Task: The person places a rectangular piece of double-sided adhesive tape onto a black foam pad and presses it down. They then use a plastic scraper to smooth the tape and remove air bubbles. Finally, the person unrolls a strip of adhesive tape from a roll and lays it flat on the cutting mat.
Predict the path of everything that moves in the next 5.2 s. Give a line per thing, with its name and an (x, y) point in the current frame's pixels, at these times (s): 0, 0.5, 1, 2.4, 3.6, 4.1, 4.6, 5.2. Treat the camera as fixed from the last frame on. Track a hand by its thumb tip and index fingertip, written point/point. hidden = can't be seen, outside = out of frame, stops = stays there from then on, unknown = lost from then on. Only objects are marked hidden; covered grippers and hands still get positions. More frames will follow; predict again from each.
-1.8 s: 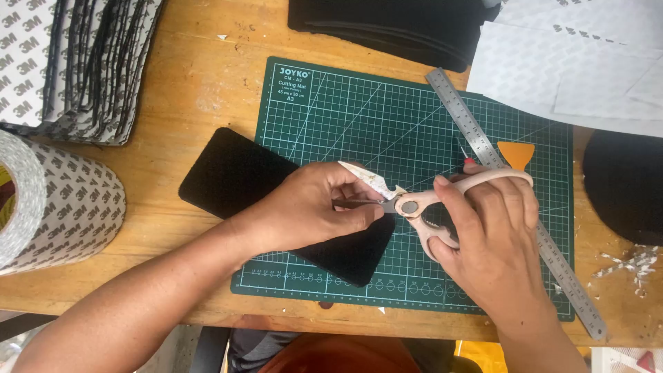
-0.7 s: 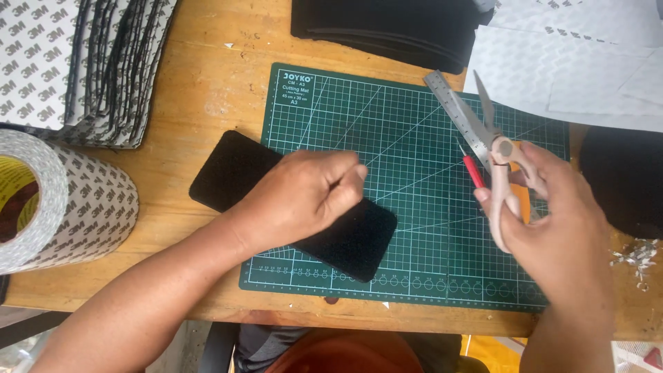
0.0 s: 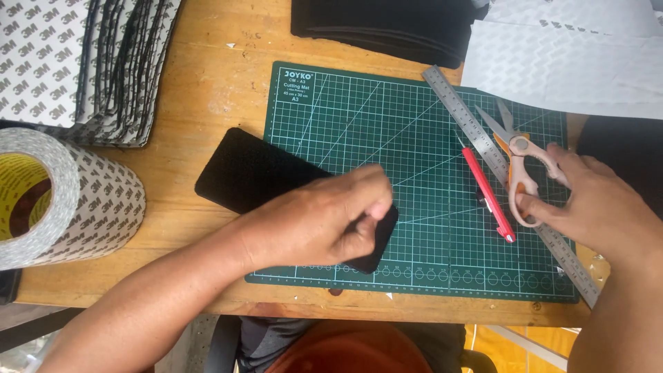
black foam pad with 3M tape backing: (295, 195) (295, 195) (295, 195) (295, 195) (295, 195) (295, 194) (377, 118) (334, 218)
left hand: (363, 229)/(368, 224) (377, 348)/(395, 335) outside/(392, 363) outside/(406, 370) outside/(384, 362) (386, 366)/(380, 356) (349, 135)/(354, 130) (258, 58)/(258, 66)
right hand: (518, 200)/(545, 146) (394, 210)/(393, 196) (367, 197)/(371, 198) (361, 203)/(361, 193) (394, 257)/(394, 249) (334, 255)/(342, 207) (439, 155)/(435, 139) (399, 229)/(379, 202)

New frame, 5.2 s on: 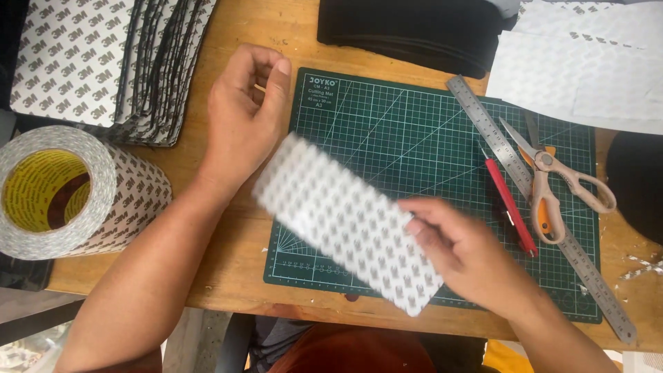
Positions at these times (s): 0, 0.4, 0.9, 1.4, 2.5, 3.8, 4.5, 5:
black foam pad with 3M tape backing: (350, 224) (387, 169) (379, 173) (383, 175) (388, 200) (405, 227) (402, 249) (375, 240)
left hand: (284, 65)/(283, 73) (354, 153)/(356, 119) (360, 174)/(364, 136) (377, 172)/(374, 131) (386, 204)/(396, 158) (376, 175)/(379, 135) (400, 197)/(424, 210) (403, 202)/(428, 176)
right hand: (415, 237)/(395, 210) (421, 208)/(425, 169) (400, 228)/(400, 189) (420, 213)/(412, 189) (411, 203)/(419, 171) (469, 188)/(456, 185) (426, 195)/(433, 180) (447, 180)/(451, 175)

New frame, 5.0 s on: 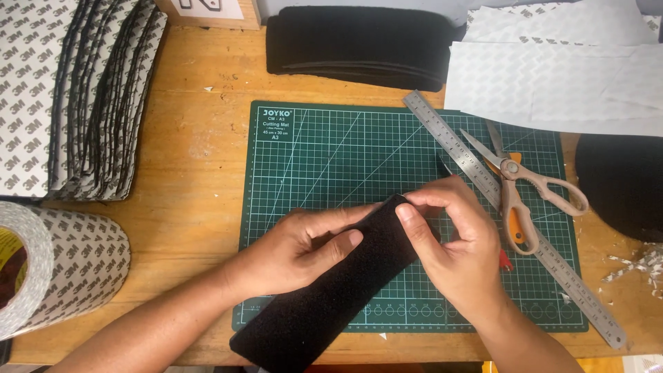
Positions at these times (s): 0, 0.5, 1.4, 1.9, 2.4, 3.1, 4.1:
black foam pad with 3M tape backing: (331, 285) (349, 242) (329, 167) (327, 177) (331, 178) (323, 179) (321, 185)
left hand: (358, 239)/(385, 206) (330, 266)/(363, 216) (281, 146)/(280, 128) (278, 144)/(264, 98) (280, 145)/(263, 92) (274, 140)/(266, 105) (328, 218)/(338, 178)
right hand: (403, 209)/(408, 203) (447, 200)/(459, 184) (365, 271)/(365, 264) (339, 289)/(334, 280) (341, 287)/(332, 283) (342, 288)/(329, 278) (383, 245)/(388, 205)

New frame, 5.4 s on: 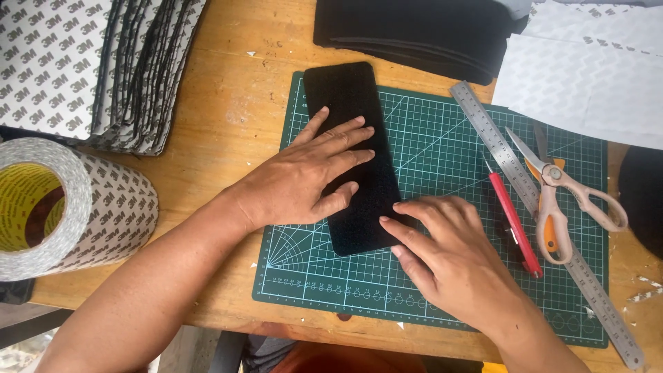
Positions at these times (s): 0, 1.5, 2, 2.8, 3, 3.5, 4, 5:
beige-handled scissors: (557, 185) (557, 185) (557, 185) (557, 185) (557, 185) (557, 185) (565, 179) (574, 165)
black foam pad with 3M tape backing: (353, 159) (385, 185) (378, 189) (378, 187) (374, 188) stops
red utility knife: (513, 220) (513, 220) (513, 220) (513, 220) (513, 220) (513, 220) (529, 208) (528, 210)
orange plastic scraper: (549, 211) (549, 211) (549, 211) (549, 211) (549, 211) (549, 211) (547, 197) (548, 179)
left hand: (357, 191)/(374, 155) (368, 190)/(380, 183) (381, 229)/(395, 214) (343, 246)/(394, 200) (337, 254)/(388, 209) (366, 243)/(387, 207) stops
right hand: (394, 248)/(382, 221) (420, 223)/(421, 206) (428, 221)/(429, 209) (425, 227)/(406, 218) (459, 212)/(443, 191) (525, 247)/(571, 206) (539, 244)/(569, 201) (546, 243)/(569, 213)

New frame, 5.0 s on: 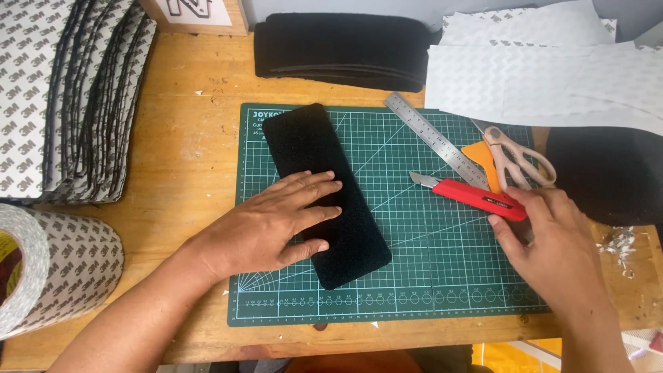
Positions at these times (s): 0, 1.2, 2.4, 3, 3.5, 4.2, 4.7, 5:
beige-handled scissors: (504, 150) (483, 140) (422, 149) (370, 125) (383, 126) (373, 123) stops
black foam pad with 3M tape backing: (325, 196) (316, 201) (300, 210) (290, 215) (289, 216) (288, 217) (293, 219) (295, 222)
steel ruler: (495, 199) (496, 200) (478, 179) (437, 148) stops
red utility knife: (471, 196) (439, 195) (423, 190) (383, 165) (392, 121) (304, 95) (295, 113) (295, 113)
orange plastic scraper: (487, 166) (460, 145) (424, 132) (374, 104) (383, 104) (383, 104) (383, 104) (402, 118)
left hand: (327, 248)/(343, 213) (320, 246)/(330, 220) (309, 253)/(303, 237) (303, 254)/(292, 238) (304, 252)/(293, 237) (306, 253)/(293, 237) (310, 253)/(299, 239) (315, 255)/(302, 240)
right hand: (495, 224)/(510, 193) (472, 195)/(480, 170) (455, 183)/(443, 144) (407, 142)/(393, 115) (439, 122)/(426, 97) (340, 126)/(346, 62) (420, 152)/(427, 127) (412, 138)/(425, 120)

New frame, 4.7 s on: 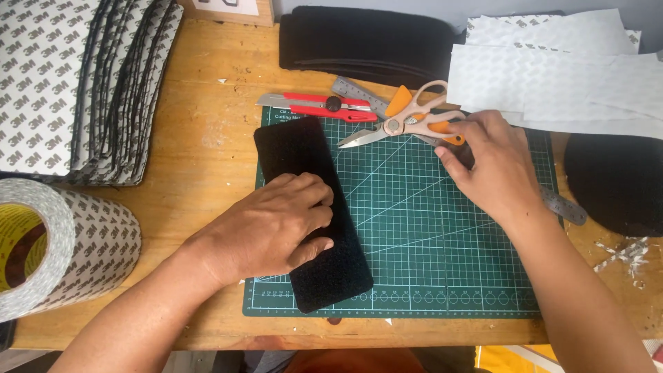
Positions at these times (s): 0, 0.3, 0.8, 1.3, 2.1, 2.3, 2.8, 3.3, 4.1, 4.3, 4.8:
orange plastic scraper: (425, 119) (424, 118) (422, 115) (425, 115) (464, 123) (482, 143) (358, 232) (383, 278) (381, 281) (383, 296) (396, 283)
left hand: (330, 247)/(318, 232) (335, 249)/(321, 234) (332, 245)/(326, 228) (332, 246)/(330, 226) (335, 244)/(341, 191) (336, 241)/(340, 188) (326, 214)/(331, 176) (324, 216)/(330, 176) (339, 235)/(331, 175) stops
right hand: (441, 152)/(449, 128) (433, 139)/(446, 122) (430, 140)/(463, 115) (434, 139)/(458, 107) (470, 132)/(472, 120) (510, 127)/(520, 131) (351, 260)/(345, 235) (393, 308)/(365, 287) (371, 292)/(357, 264) (392, 289)/(363, 266) (400, 268)/(370, 256)

